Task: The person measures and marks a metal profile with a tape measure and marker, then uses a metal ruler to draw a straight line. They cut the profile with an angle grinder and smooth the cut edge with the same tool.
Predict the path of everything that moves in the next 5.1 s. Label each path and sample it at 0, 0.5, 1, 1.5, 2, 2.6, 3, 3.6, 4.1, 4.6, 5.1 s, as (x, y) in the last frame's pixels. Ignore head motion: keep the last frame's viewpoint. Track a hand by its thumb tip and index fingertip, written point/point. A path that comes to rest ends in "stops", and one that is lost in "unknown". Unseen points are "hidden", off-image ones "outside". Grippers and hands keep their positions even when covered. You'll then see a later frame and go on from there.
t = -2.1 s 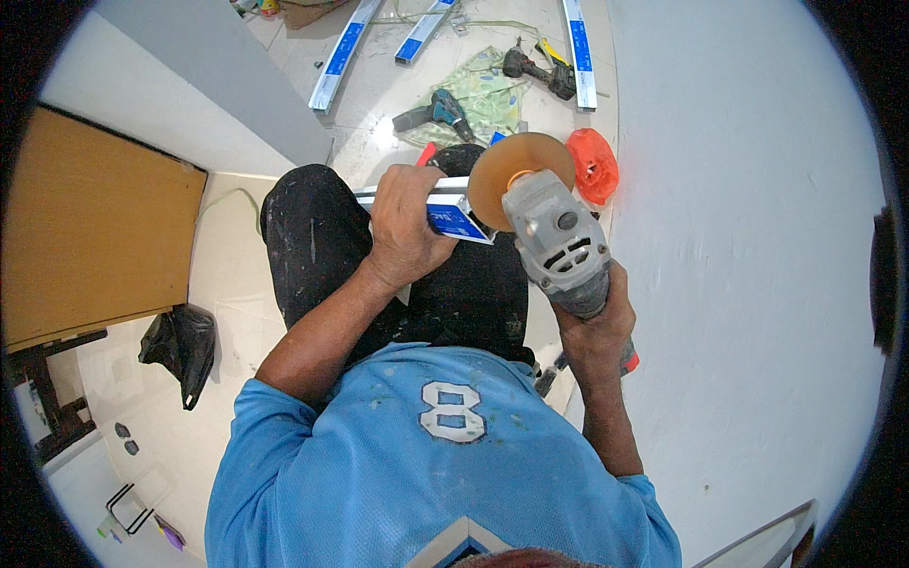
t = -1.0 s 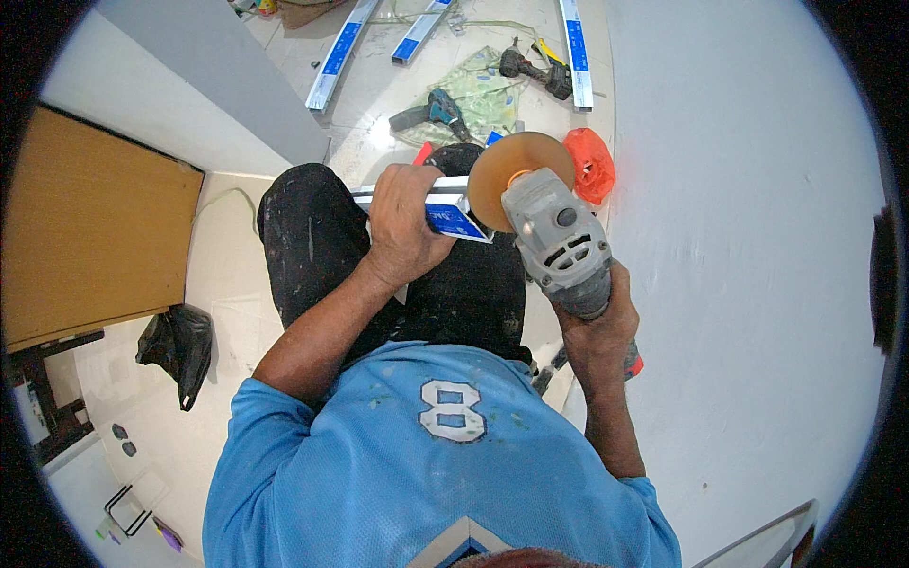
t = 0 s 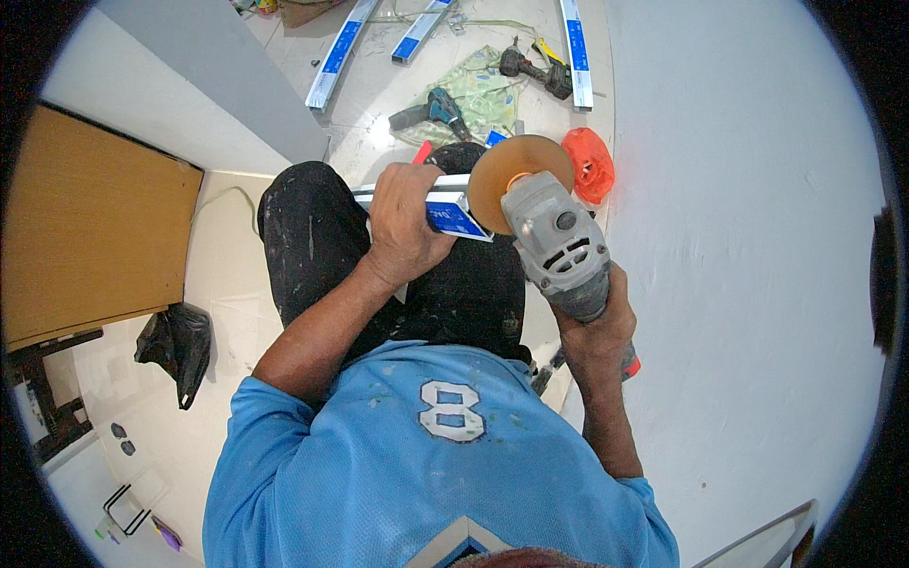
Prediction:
grey angle grinder: (552, 239) (552, 240) (552, 243) (558, 239) (611, 244) (632, 321) (645, 268) (600, 266) (597, 268) (591, 274) (588, 276)
aluminium profile with blue label: (433, 204) (433, 205) (434, 205) (436, 206) (450, 216) (442, 214) (441, 215) (434, 212) stops
left hand: (464, 213)/(442, 176) (463, 213)/(443, 175) (467, 214)/(443, 176) (462, 213)/(443, 180) (460, 227)/(457, 178) (473, 235)/(479, 200) (473, 238)/(475, 199) (470, 235)/(467, 194) stops
right hand: (550, 294)/(586, 262) (548, 294)/(587, 262) (549, 294)/(587, 262) (554, 297)/(593, 263) (574, 305)/(611, 276) (598, 374)/(607, 340) (605, 318)/(637, 286) (589, 307)/(623, 273) (583, 309)/(619, 274) (582, 307)/(618, 278) (589, 304)/(626, 278)

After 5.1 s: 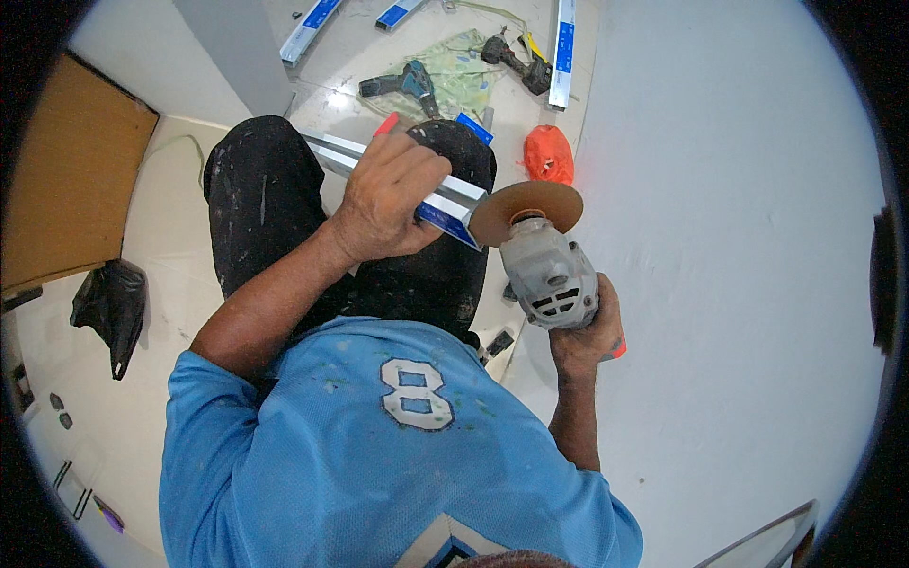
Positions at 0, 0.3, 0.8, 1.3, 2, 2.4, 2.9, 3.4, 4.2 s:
grey angle grinder: (545, 270) (546, 271) (546, 270) (545, 271) (573, 260) (587, 275) (555, 280) (590, 265) (566, 278)
aluminium profile with blue label: (403, 182) (404, 182) (405, 183) (405, 183) (421, 192) (413, 206) (425, 190) (424, 196) (418, 173)
left hand: (435, 208)/(446, 169) (435, 209)/(446, 169) (436, 209)/(447, 169) (434, 208)/(446, 170) (432, 210)/(440, 168) (413, 218)/(441, 175) (422, 216)/(450, 154) (444, 228)/(437, 154) (450, 203)/(463, 164)
right hand: (543, 298)/(584, 277) (544, 299)/(583, 279) (546, 300)/(584, 280) (547, 301)/(580, 282) (553, 304)/(593, 278) (535, 324)/(556, 297) (536, 340)/(557, 296) (547, 339)/(551, 292) (546, 350)/(536, 284)

